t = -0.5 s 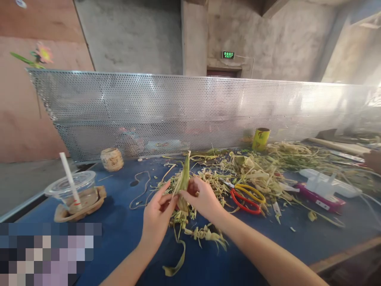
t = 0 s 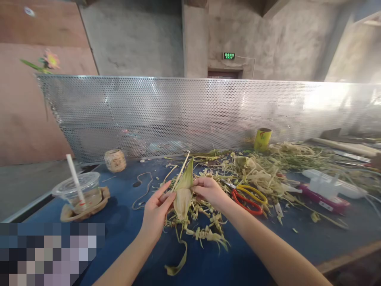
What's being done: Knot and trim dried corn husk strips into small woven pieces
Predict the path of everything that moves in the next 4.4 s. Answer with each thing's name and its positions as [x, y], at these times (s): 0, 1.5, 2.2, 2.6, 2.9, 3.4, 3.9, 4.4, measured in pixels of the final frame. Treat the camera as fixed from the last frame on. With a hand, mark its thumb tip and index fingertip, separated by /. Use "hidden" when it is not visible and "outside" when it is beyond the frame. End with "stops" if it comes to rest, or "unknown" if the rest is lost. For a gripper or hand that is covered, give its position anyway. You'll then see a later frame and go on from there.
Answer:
broad pale green corn husk: [183, 193] [185, 194] [184, 206] [184, 208] [183, 208] [185, 193] [178, 199] [189, 218]
left hand: [176, 192]/[168, 181] [180, 196]/[156, 171] [181, 198]/[166, 180] [182, 199]/[164, 176] [179, 198]/[165, 176] [183, 201]/[169, 181] [168, 193]/[160, 170] [180, 200]/[165, 177]
right hand: [190, 188]/[191, 189] [190, 191]/[193, 191] [183, 200]/[188, 199] [185, 196]/[191, 199] [183, 205]/[190, 200] [189, 193]/[195, 195] [192, 189]/[188, 192] [185, 202]/[191, 205]

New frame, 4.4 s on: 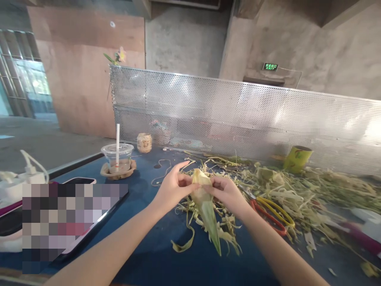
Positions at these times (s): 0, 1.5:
broad pale green corn husk: [204, 203] [196, 206]

